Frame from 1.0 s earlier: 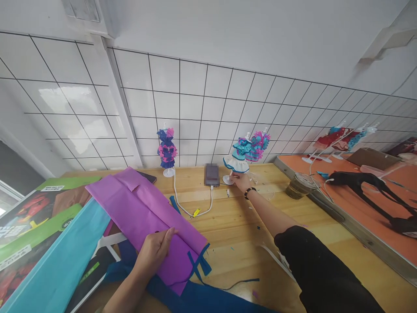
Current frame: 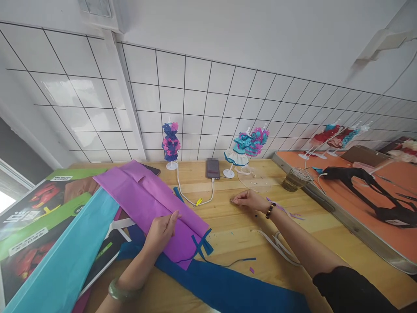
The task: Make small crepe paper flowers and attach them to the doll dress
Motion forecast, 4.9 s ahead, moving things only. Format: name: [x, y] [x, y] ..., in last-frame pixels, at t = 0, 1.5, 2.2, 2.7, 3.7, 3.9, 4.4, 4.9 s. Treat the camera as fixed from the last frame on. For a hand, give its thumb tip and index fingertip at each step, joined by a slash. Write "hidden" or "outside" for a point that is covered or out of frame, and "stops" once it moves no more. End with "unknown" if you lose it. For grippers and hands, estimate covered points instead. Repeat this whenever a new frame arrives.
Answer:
bunch of small paper scraps: hidden [268, 200] [273, 201] [266, 202] [281, 206] [273, 202] [295, 200] [274, 220]
left hand: [178, 214]/[175, 235] [179, 214]/[175, 232] [179, 214]/[175, 232] [178, 214]/[174, 232] [178, 214]/[175, 232] [179, 213]/[175, 232] [180, 213]/[176, 233] [199, 231]/[197, 216]
right hand: [234, 201]/[234, 202] [269, 204]/[264, 197] [280, 205]/[272, 198] [268, 200]/[264, 199] [283, 211]/[282, 210] [277, 207]/[279, 210] [300, 200]/[297, 202] [282, 219]/[279, 222]

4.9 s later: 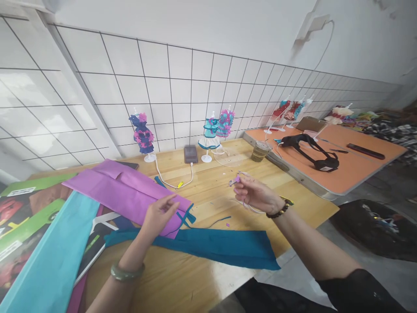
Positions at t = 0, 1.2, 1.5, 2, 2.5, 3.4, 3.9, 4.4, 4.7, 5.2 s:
bunch of small paper scraps: [235, 182] [182, 204] [175, 201] [178, 203] [188, 208] [188, 212] [190, 212] [190, 218] [189, 213] [188, 210]
left hand: [178, 205]/[177, 195] [183, 203]/[184, 204] [176, 199]/[177, 200] [178, 200]/[181, 201] [185, 204]/[190, 205] [187, 209]/[190, 210] [190, 210]/[190, 211] [193, 219]/[195, 224] [190, 212]/[194, 214] [188, 209]/[190, 211]
right hand: [240, 179]/[238, 182] [195, 216]/[184, 203] [249, 177]/[246, 172] [267, 169]/[267, 171] [201, 210]/[198, 213] [191, 211]/[187, 214] [195, 218]/[194, 219] [191, 214]/[190, 213] [194, 208]/[192, 217] [194, 212]/[190, 211]

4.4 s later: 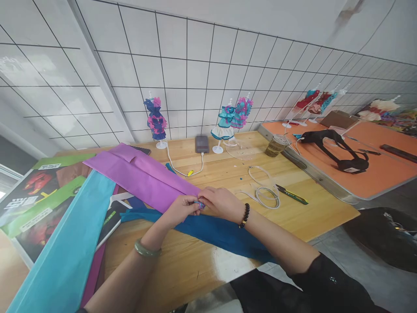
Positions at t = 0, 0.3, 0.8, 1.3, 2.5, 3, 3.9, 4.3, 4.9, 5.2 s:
bunch of small paper scraps: [199, 204] [200, 200] [198, 197] [199, 196] [198, 191] [191, 190] [199, 192] [204, 207] [163, 185] [160, 184]
white tape backing strip: [235, 144] [235, 144] [235, 144] [235, 144] [235, 144] [230, 145] [218, 178] [217, 210] [169, 206] [169, 206]
left hand: [202, 206]/[204, 211] [201, 199]/[204, 202] [198, 196]/[200, 198] [199, 196]/[201, 194] [198, 197]/[200, 189] [192, 191]/[191, 188] [197, 193]/[198, 195] [203, 203]/[204, 206] [164, 183]/[164, 184] [160, 183]/[162, 176]
right hand: [201, 201]/[200, 200] [205, 196]/[202, 204] [204, 199]/[200, 198] [204, 197]/[197, 198] [202, 197]/[194, 191] [234, 154]/[229, 153] [227, 196]/[220, 196] [217, 206]/[209, 208] [201, 186]/[195, 183] [203, 198]/[201, 200]

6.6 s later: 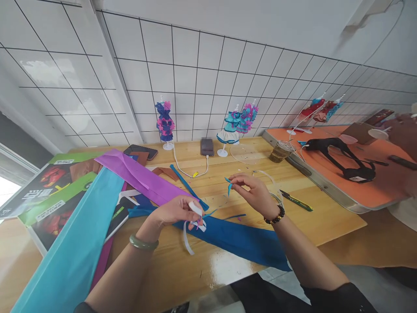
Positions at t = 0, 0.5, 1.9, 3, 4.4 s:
bunch of small paper scraps: [197, 218] [203, 211] [164, 180] [179, 187] [178, 193]
white tape backing strip: [186, 237] [188, 225] [179, 212] [181, 191] [187, 195]
thin blue crepe paper strip: [229, 187] [208, 210] [183, 183] [184, 186] hidden
left hand: [200, 219]/[204, 213] [205, 208]/[206, 209] [168, 176]/[165, 173] [183, 181]/[182, 188] [179, 182]/[176, 188]
right hand: [233, 186]/[230, 186] [213, 198]/[205, 195] [206, 206]/[205, 205] [183, 200]/[187, 201] [202, 222]/[204, 229]

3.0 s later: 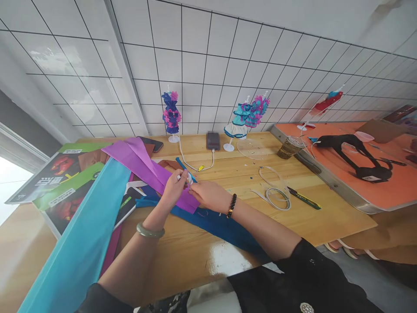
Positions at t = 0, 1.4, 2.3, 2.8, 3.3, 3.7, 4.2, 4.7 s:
bunch of small paper scraps: [186, 179] [185, 186] [205, 196] [199, 188] [200, 191] [208, 195] [213, 203] [202, 197]
white tape backing strip: [188, 183] [194, 188] [204, 204] [208, 188] [195, 188] [192, 198] [195, 211] [190, 186]
white tape backing strip: [267, 172] [267, 172] [267, 172] [267, 172] [271, 173] [259, 196] [224, 229] [217, 229]
left hand: [190, 173]/[189, 180] [186, 175]/[183, 180] [210, 188]/[212, 190] [202, 180]/[202, 183] [205, 182]/[209, 181] [216, 192]/[219, 192] [221, 199]/[220, 204] [209, 186]/[207, 196]
right hand: [190, 192]/[194, 193] [208, 215]/[210, 222] [209, 188]/[210, 180] [252, 180]/[248, 174] [285, 176]/[283, 171] [217, 206]/[211, 208] [223, 195]/[220, 196] [264, 168]/[265, 160]

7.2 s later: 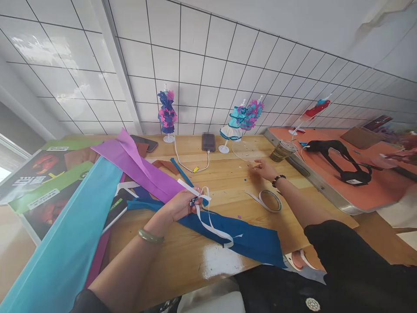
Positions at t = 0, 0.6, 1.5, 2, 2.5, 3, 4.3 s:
bunch of small paper scraps: [195, 200] [200, 199] [206, 201] [206, 197] [196, 190] [205, 200] [201, 195]
white tape backing strip: [186, 187] [188, 199] [197, 212] hidden hidden hidden hidden
white tape backing strip: [213, 230] [231, 234] [226, 237] [224, 233] [205, 198] [209, 208] [205, 210]
left hand: [204, 189]/[203, 196] [204, 189]/[206, 192] [213, 198]/[214, 204] [211, 194]/[210, 198] [199, 181]/[200, 185] [208, 195]/[207, 199] [210, 193]/[208, 198]

